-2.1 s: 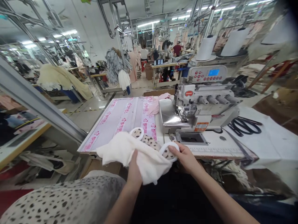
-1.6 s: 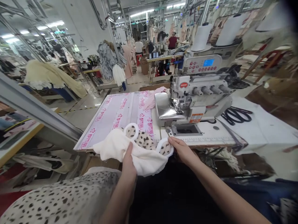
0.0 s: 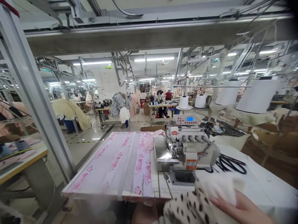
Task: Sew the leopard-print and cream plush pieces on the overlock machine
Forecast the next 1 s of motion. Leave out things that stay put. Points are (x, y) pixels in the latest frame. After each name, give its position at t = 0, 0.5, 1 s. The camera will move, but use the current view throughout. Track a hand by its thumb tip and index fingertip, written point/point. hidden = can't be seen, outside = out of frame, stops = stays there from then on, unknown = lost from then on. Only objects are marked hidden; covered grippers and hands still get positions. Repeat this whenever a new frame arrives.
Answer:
cream plush and leopard-print hood: (203, 204) outside (162, 217)
left hand: (150, 192)/(161, 202) outside outside/(154, 209)
right hand: (208, 206)/(201, 198) outside outside

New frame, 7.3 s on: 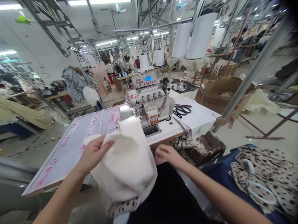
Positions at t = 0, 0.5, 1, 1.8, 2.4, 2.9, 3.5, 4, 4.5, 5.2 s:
cream plush and leopard-print hood: (126, 169) (115, 148) (119, 161) (124, 157) (122, 149) (127, 148) stops
left hand: (112, 142)/(114, 139) (96, 151)/(98, 152) (110, 136)/(113, 139) (128, 117)/(129, 119) (131, 119)/(129, 123) (132, 120)/(130, 122) (132, 119)/(131, 121) (130, 117)/(131, 119) (130, 117)/(131, 118) (130, 117)/(130, 116)

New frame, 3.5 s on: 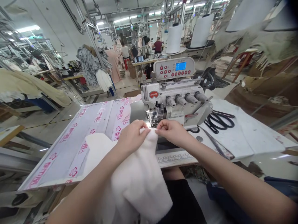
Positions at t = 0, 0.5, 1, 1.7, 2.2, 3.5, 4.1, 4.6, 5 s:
cream plush and leopard-print hood: (137, 175) (139, 171) (139, 170) (138, 172) (141, 173) (134, 166) (134, 162) (119, 172) (129, 164)
left hand: (148, 129)/(146, 131) (146, 125)/(146, 126) (145, 123)/(146, 125) (145, 124)/(144, 123) (142, 124)/(140, 127) (140, 108)/(140, 109) (125, 128)/(119, 116) (92, 131)/(90, 123) (122, 162)/(112, 148)
right hand: (156, 131)/(159, 133) (158, 125)/(159, 127) (158, 124)/(159, 128) (156, 157)/(155, 159) (164, 191)/(164, 200) (160, 160)/(173, 170) (161, 158)/(160, 146) (131, 202)/(129, 185) (156, 194)/(163, 170)

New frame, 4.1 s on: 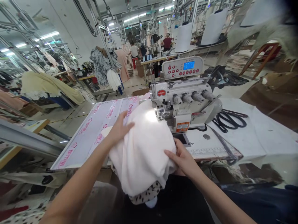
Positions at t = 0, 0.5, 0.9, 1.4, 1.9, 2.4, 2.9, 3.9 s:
cream plush and leopard-print hood: (142, 152) (130, 159) (138, 154) (139, 154) (137, 158) (134, 162) (140, 177) (145, 180)
left hand: (134, 123)/(129, 113) (107, 124)/(105, 117) (131, 153)/(124, 139) (114, 132)/(115, 128) (123, 134)/(118, 125) (91, 168)/(91, 169) outside outside
right hand: (167, 150)/(166, 141) (140, 183)/(138, 171) (162, 180)/(168, 162) (163, 187)/(164, 173) (154, 206)/(150, 201) (152, 223)/(149, 211) outside outside

